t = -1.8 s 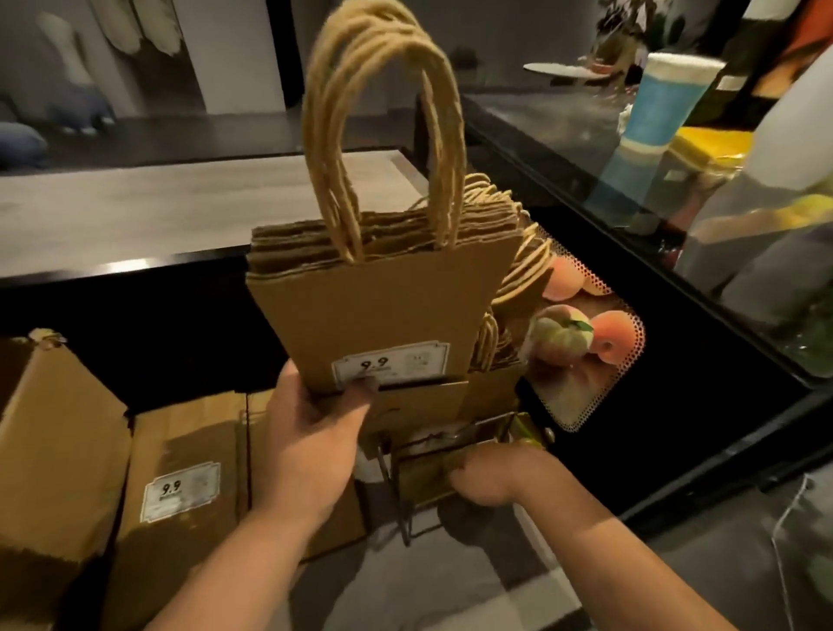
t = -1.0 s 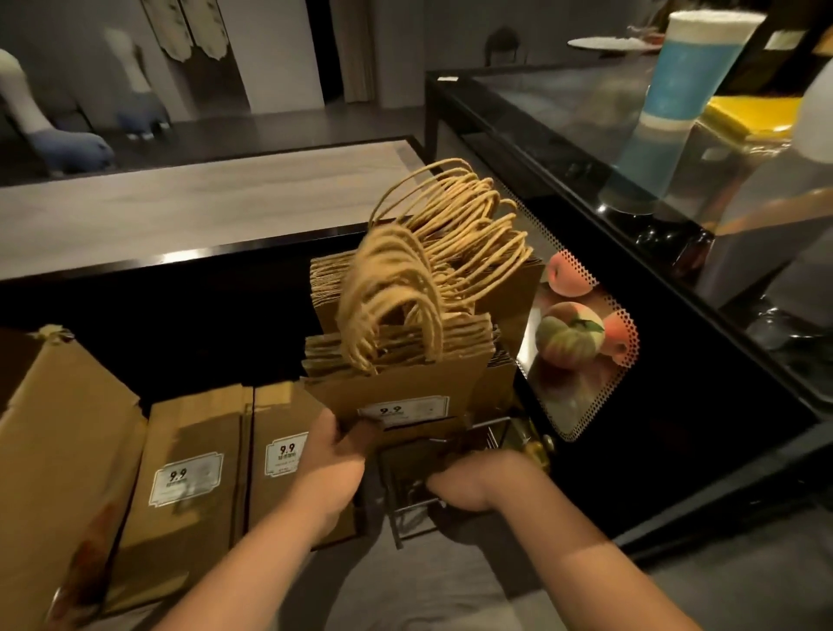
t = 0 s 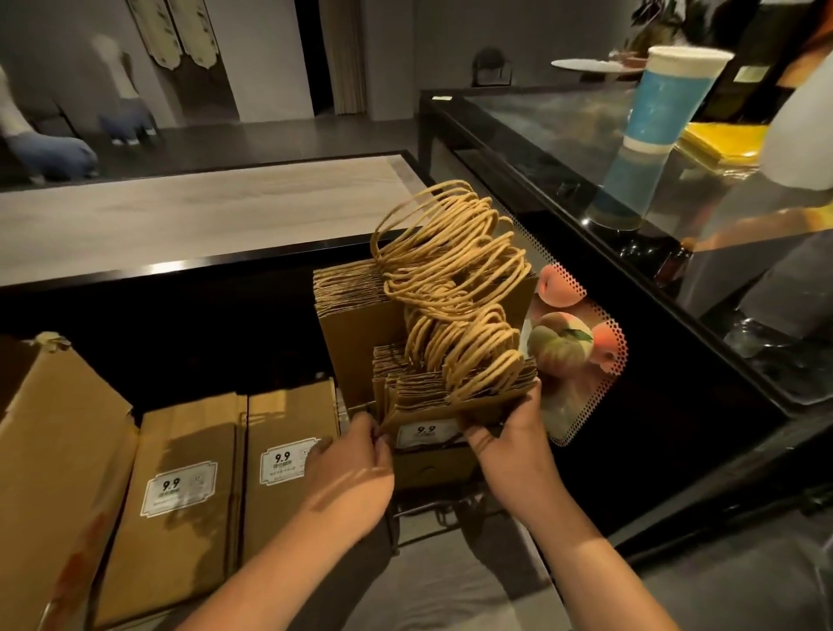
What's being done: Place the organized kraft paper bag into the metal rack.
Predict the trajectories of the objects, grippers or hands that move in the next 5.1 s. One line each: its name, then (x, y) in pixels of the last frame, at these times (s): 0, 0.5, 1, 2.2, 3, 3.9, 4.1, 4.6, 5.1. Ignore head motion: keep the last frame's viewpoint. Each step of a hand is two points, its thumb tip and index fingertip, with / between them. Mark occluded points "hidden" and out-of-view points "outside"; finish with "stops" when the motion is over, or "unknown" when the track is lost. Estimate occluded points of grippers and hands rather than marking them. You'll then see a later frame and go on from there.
bundle of kraft paper bags: (286, 466) (286, 466) (286, 466) (286, 466) (286, 466) (271, 461) (266, 454) (267, 458) (287, 460)
left hand: (384, 426)/(386, 426) (393, 451)/(373, 425) (393, 377)/(374, 339) (302, 500)/(320, 446) (188, 512)/(160, 477) (203, 517)/(171, 487) (198, 494)/(168, 465) (247, 479)/(233, 453) (284, 501)/(280, 498)
right hand: (460, 424)/(500, 355) (461, 418)/(496, 351) (514, 345)/(496, 316) (473, 390)/(539, 385) (275, 483)/(297, 468) (278, 457)/(293, 437) (280, 449)/(287, 426) (296, 475)/(296, 437) (308, 507)/(317, 437)

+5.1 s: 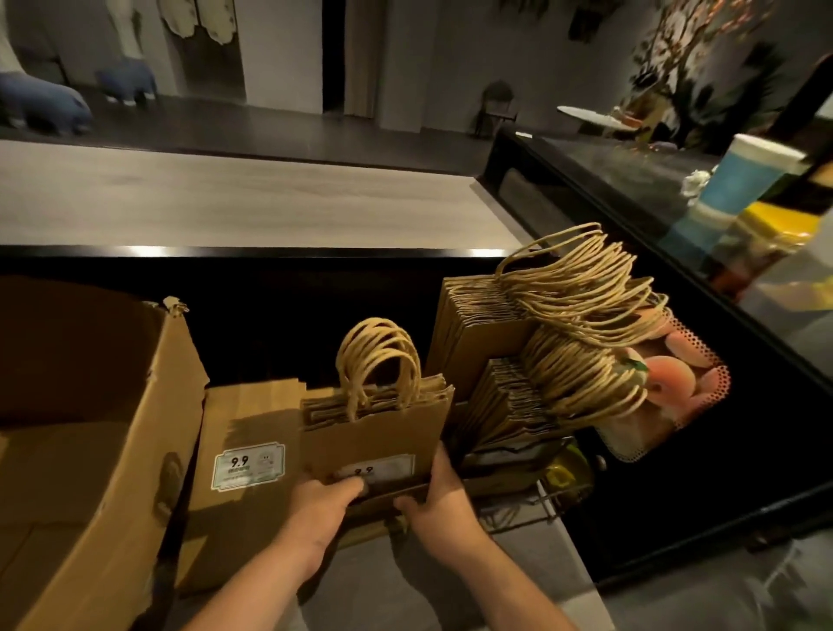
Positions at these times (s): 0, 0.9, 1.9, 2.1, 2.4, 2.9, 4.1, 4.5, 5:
bundle of kraft paper bags: (377, 449) (514, 455) (539, 455) (568, 445) (538, 469) (547, 465) (541, 471) (536, 464) (542, 457)
left hand: (370, 488)/(366, 484) (495, 465)/(498, 445) (496, 470)/(492, 449) (512, 465)/(528, 449) (507, 484)/(507, 484) (520, 481)/(517, 462) (516, 484)/(524, 476) (510, 477)/(507, 476) (490, 472)/(487, 492)
right hand: (394, 496)/(408, 431) (548, 471)/(555, 419) (557, 465)/(552, 443) (571, 463)/(573, 427) (554, 471)/(542, 446) (559, 463)/(549, 433) (566, 463)/(554, 439) (558, 462)/(543, 437) (563, 470)/(551, 447)

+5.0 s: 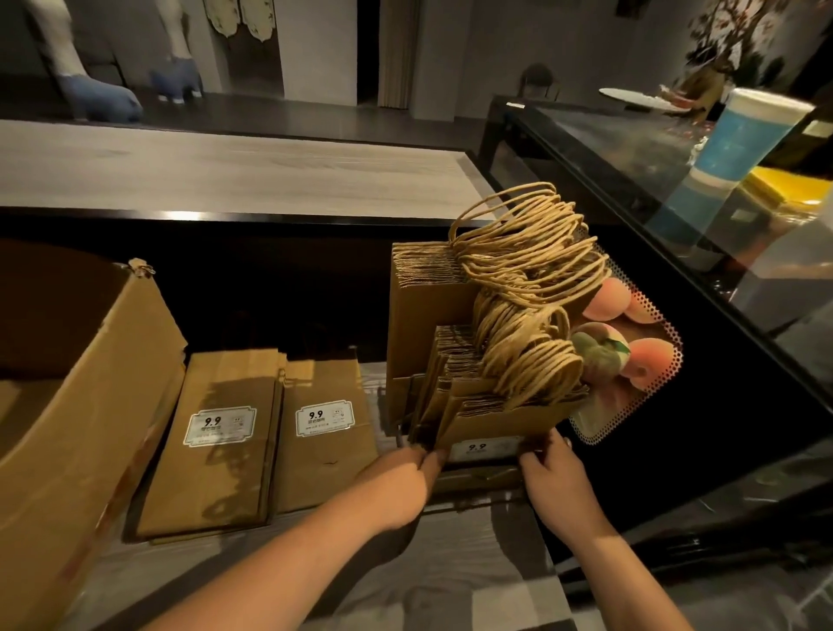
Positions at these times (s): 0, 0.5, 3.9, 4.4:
bundle of kraft paper bags: (497, 432) (511, 445) (548, 410) (548, 410)
bundle of kraft paper bags: (324, 429) (324, 429) (468, 396) (437, 397)
left hand: (442, 444)/(441, 465) (448, 451)/(441, 430) (459, 430)/(452, 393) (441, 425)/(432, 389)
right hand: (522, 448)/(510, 423) (526, 458)/(567, 437) (489, 459)/(495, 455) (490, 456)/(493, 460)

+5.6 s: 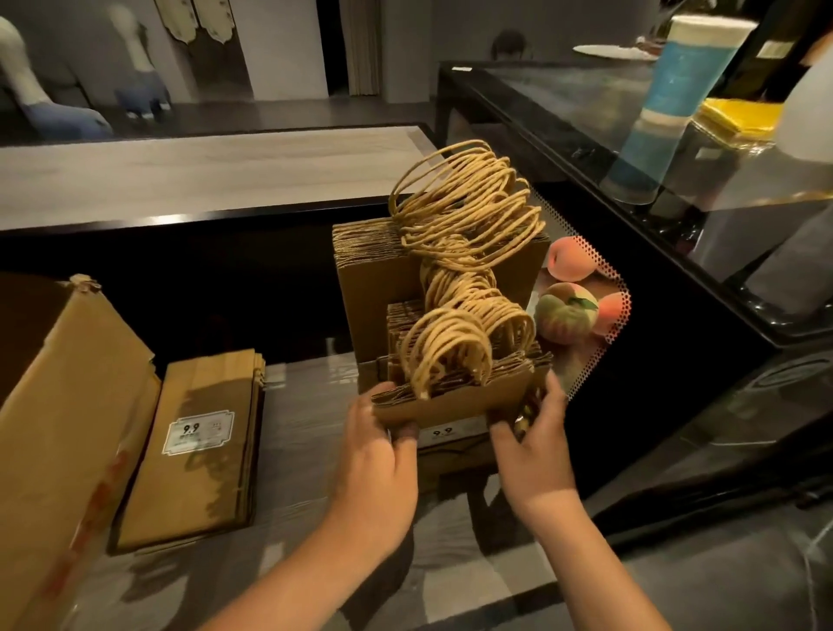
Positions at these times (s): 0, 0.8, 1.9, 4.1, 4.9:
bundle of kraft paper bags: (456, 414) (481, 423) (496, 423) (496, 423) hidden
bundle of kraft paper bags: (195, 442) (195, 442) (176, 445) (347, 498) (402, 382)
left hand: (410, 418)/(399, 384) (433, 439)/(417, 383) (178, 481)/(125, 453) (337, 528)/(329, 501) (408, 430)/(387, 378)
right hand: (490, 419)/(534, 361) (494, 430)/(534, 368) (197, 445)/(223, 436) (355, 519)/(365, 475) (470, 439)/(482, 401)

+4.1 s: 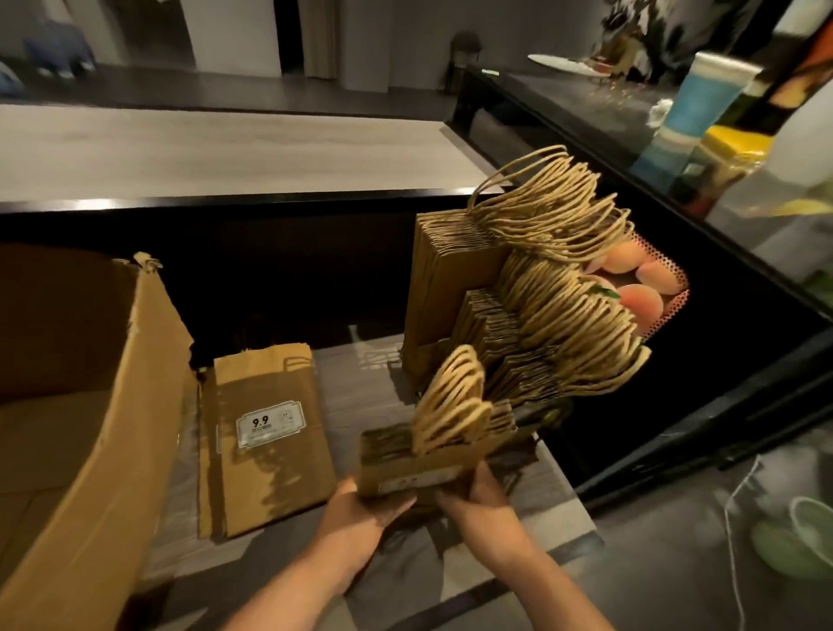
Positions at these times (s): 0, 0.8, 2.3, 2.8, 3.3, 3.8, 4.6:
bundle of kraft paper bags: (423, 468) (520, 358) (518, 411) (533, 395) (518, 416) stops
bundle of kraft paper bags: (269, 436) (269, 436) (269, 436) (269, 436) (269, 436) (273, 432) (291, 430)
left hand: (420, 495)/(408, 472) (538, 394)/(489, 353) (517, 425)/(472, 403) (541, 389)/(484, 336) (392, 446)/(353, 395) (260, 464)/(206, 453) (303, 485)/(233, 456)
right hand: (432, 487)/(438, 447) (528, 410)/(532, 378) (542, 413)/(551, 377) (543, 398)/(561, 349) (436, 496)/(446, 479) (286, 444)/(303, 433) (311, 435)/(334, 413)

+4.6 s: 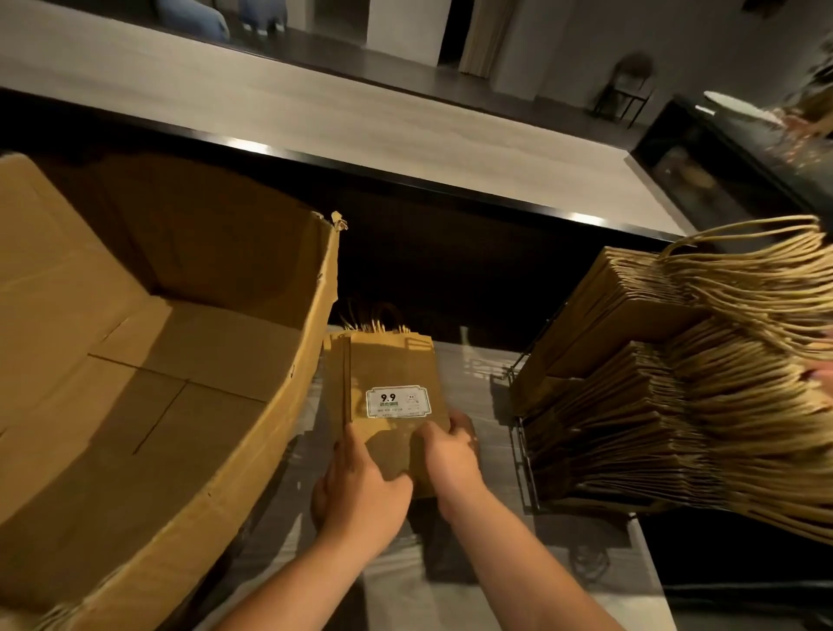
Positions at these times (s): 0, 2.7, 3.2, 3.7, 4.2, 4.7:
bundle of kraft paper bags: (394, 410) hidden (611, 420) (600, 422) (580, 399) (553, 393)
right hand: (418, 425)/(436, 409) (613, 538)/(636, 516) (621, 492)/(624, 494) (604, 518)/(620, 523) (630, 487)/(634, 503) (617, 508)/(604, 485)

